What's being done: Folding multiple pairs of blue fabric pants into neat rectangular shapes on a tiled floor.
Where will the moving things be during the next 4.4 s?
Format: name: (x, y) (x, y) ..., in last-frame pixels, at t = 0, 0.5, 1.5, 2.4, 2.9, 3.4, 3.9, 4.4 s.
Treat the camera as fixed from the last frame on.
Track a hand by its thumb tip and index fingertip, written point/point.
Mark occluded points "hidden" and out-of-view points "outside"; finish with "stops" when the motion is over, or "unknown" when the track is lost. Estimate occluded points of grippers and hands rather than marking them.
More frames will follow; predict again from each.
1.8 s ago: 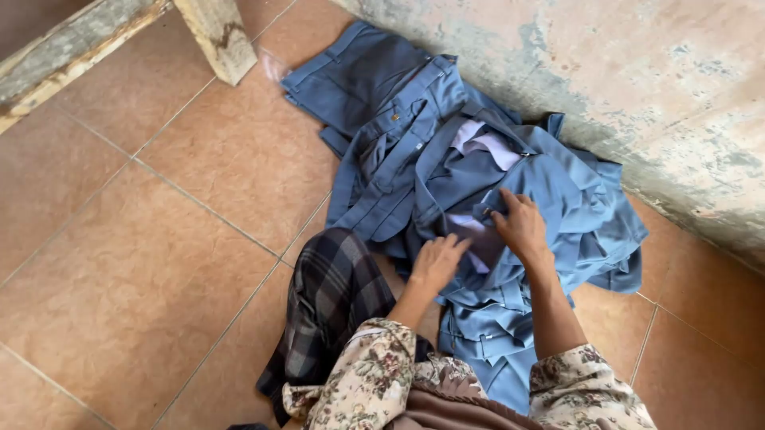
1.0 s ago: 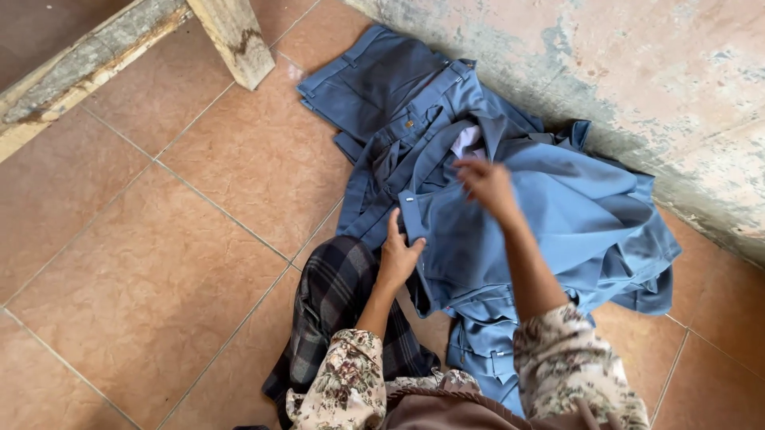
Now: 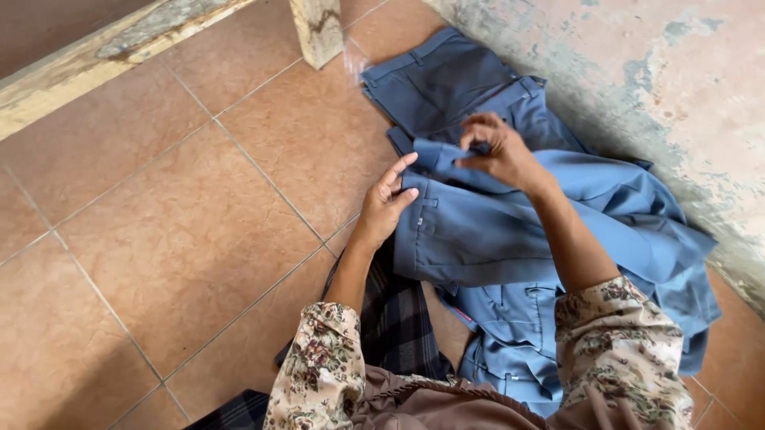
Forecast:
blue fabric pants: (562, 221) (559, 223) (508, 198) (468, 188) (367, 198) (218, 250) (202, 260) (180, 290)
left hand: (415, 194)/(412, 156) (416, 208)/(417, 183) (347, 154)/(339, 136) (226, 236)/(219, 222) (148, 304)/(146, 301) (110, 338)/(152, 360) (90, 335)/(114, 331) (87, 364)/(99, 369)
right hand: (456, 168)/(462, 151) (437, 200)/(439, 188) (487, 197)/(507, 177) (373, 165)/(370, 167) (284, 207)/(284, 204) (167, 307)/(166, 306) (225, 302)/(221, 301) (265, 303)/(261, 298)

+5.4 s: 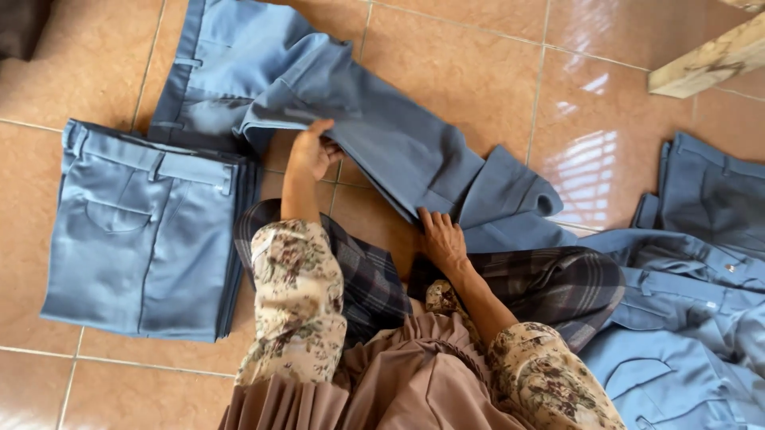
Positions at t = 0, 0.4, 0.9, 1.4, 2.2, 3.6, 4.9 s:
blue fabric pants: (377, 125) (356, 110) (343, 91) (322, 129) (331, 119) (328, 124) (371, 136)
left hand: (330, 117)/(333, 124) (258, 73)/(278, 72) (162, 68)/(182, 52) (310, 146)/(312, 135) (320, 170)/(327, 176) (337, 148)/(331, 135) (367, 149)/(354, 167)
right hand: (419, 230)/(424, 209) (484, 204)/(487, 199) (524, 170)/(528, 171) (474, 197)/(478, 197) (463, 203)/(472, 207) (478, 171)/(502, 150) (476, 180)/(489, 149)

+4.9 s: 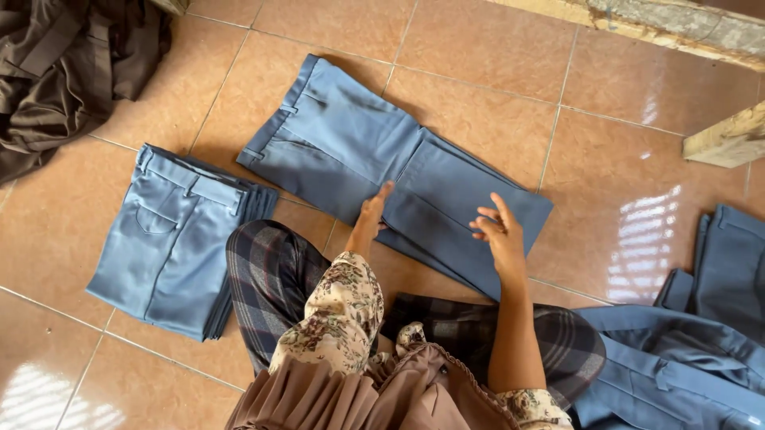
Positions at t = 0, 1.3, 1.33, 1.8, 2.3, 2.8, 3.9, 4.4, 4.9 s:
blue fabric pants: (394, 173) (411, 175) (410, 176) (421, 181) (480, 211) (473, 210) (465, 193) (394, 189) (442, 177)
left hand: (392, 185)/(380, 200) (448, 228)/(444, 204) (448, 229)/(445, 205) (434, 224)/(433, 203) (502, 267)/(501, 253) (408, 181)/(406, 179) (410, 207)/(403, 208) (364, 183)/(365, 169) (460, 171)/(465, 170)
right hand: (479, 221)/(496, 195) (527, 231)/(543, 218) (534, 234)/(550, 223) (536, 253)/(566, 252) (626, 238)/(641, 227) (464, 188)/(481, 165) (446, 247)/(482, 220) (437, 263)/(435, 231) (456, 248)/(459, 245)

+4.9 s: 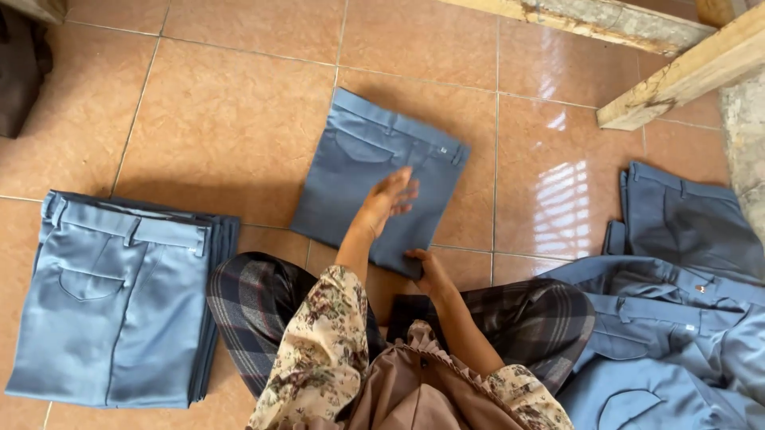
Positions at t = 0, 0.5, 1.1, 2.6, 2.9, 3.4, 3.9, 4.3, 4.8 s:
blue fabric pants: (380, 179) (383, 183) (387, 205) (133, 286) (132, 287) (102, 305) (102, 305) (102, 305) hidden
left hand: (405, 177)/(407, 174) (389, 246)/(382, 260) (391, 267)/(380, 264) (136, 413)/(93, 419) (133, 412)/outside (129, 316)/(75, 317) (271, 200)/(239, 177) (380, 209)/(362, 185) (587, 290)/(598, 260)
right hand: (409, 250)/(410, 245) (408, 239)/(408, 243) (443, 209)/(449, 217) (196, 251)/(209, 215) (195, 249)/(203, 208) (146, 289)/(121, 255) (287, 203)/(290, 166) (394, 212)/(406, 185) (598, 293)/(629, 281)

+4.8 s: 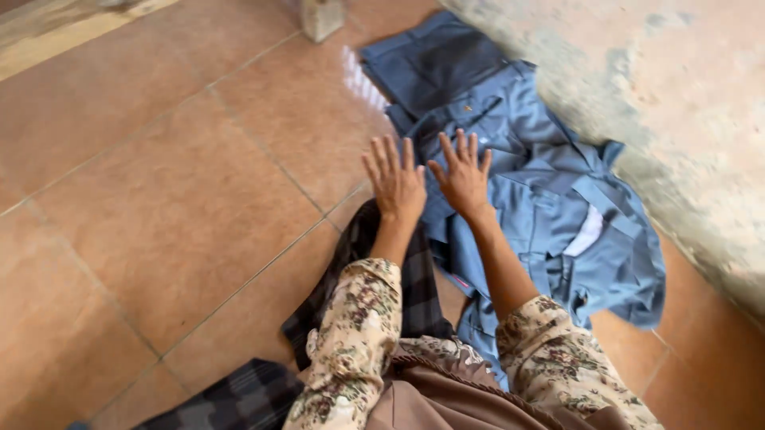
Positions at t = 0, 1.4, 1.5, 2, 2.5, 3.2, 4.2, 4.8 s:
blue fabric pants: (562, 233) (575, 229) (581, 223) (600, 208) (563, 220) (442, 128) (244, 207) (190, 243)
left hand: (419, 171)/(403, 143) (499, 207)/(492, 181) (525, 225)/(517, 187) (492, 156)/(484, 105) (414, 151)/(417, 145) (232, 154)/(218, 138) (210, 260)/(238, 277) (78, 299)/(102, 299)
right hand: (428, 165)/(440, 136) (601, 183)/(608, 170) (596, 193)/(603, 178) (515, 158)/(516, 146) (452, 187)/(455, 182) (427, 79)/(431, 75) (242, 252)/(246, 250) (307, 255)/(306, 247)

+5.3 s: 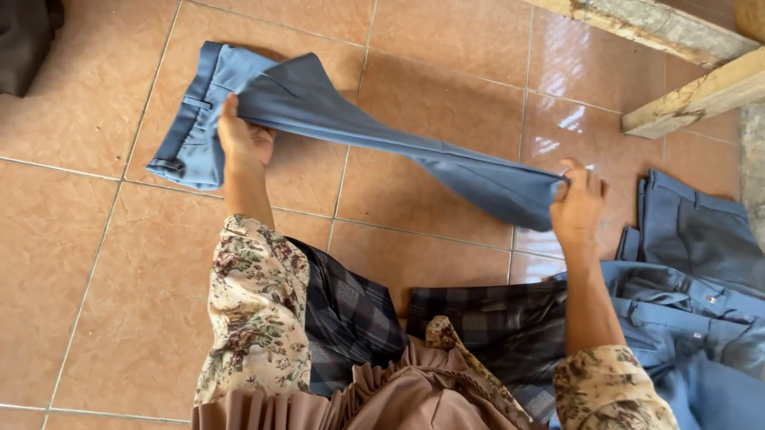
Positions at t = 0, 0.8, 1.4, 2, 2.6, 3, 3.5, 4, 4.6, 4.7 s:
blue fabric pants: (359, 129) (339, 169) (337, 163) (335, 161) (361, 162) (443, 195) (380, 175) (358, 175) stops
left hand: (222, 93)/(240, 100) (282, 173)/(280, 163) (340, 217)/(343, 214) (344, 225)/(350, 201) (375, 220)/(379, 196) (474, 254)/(480, 236) (377, 183)/(389, 190) (370, 212)/(352, 189) (393, 212)/(388, 188) (389, 215)/(384, 189)
right hand: (557, 187)/(560, 181) (492, 228)/(510, 219) (486, 226)/(504, 211) (478, 223)/(500, 219) (536, 207)/(541, 187) (663, 257)/(662, 234) (464, 201)/(472, 161) (465, 197)/(481, 177) (486, 200)/(506, 191) (497, 209)/(518, 200)

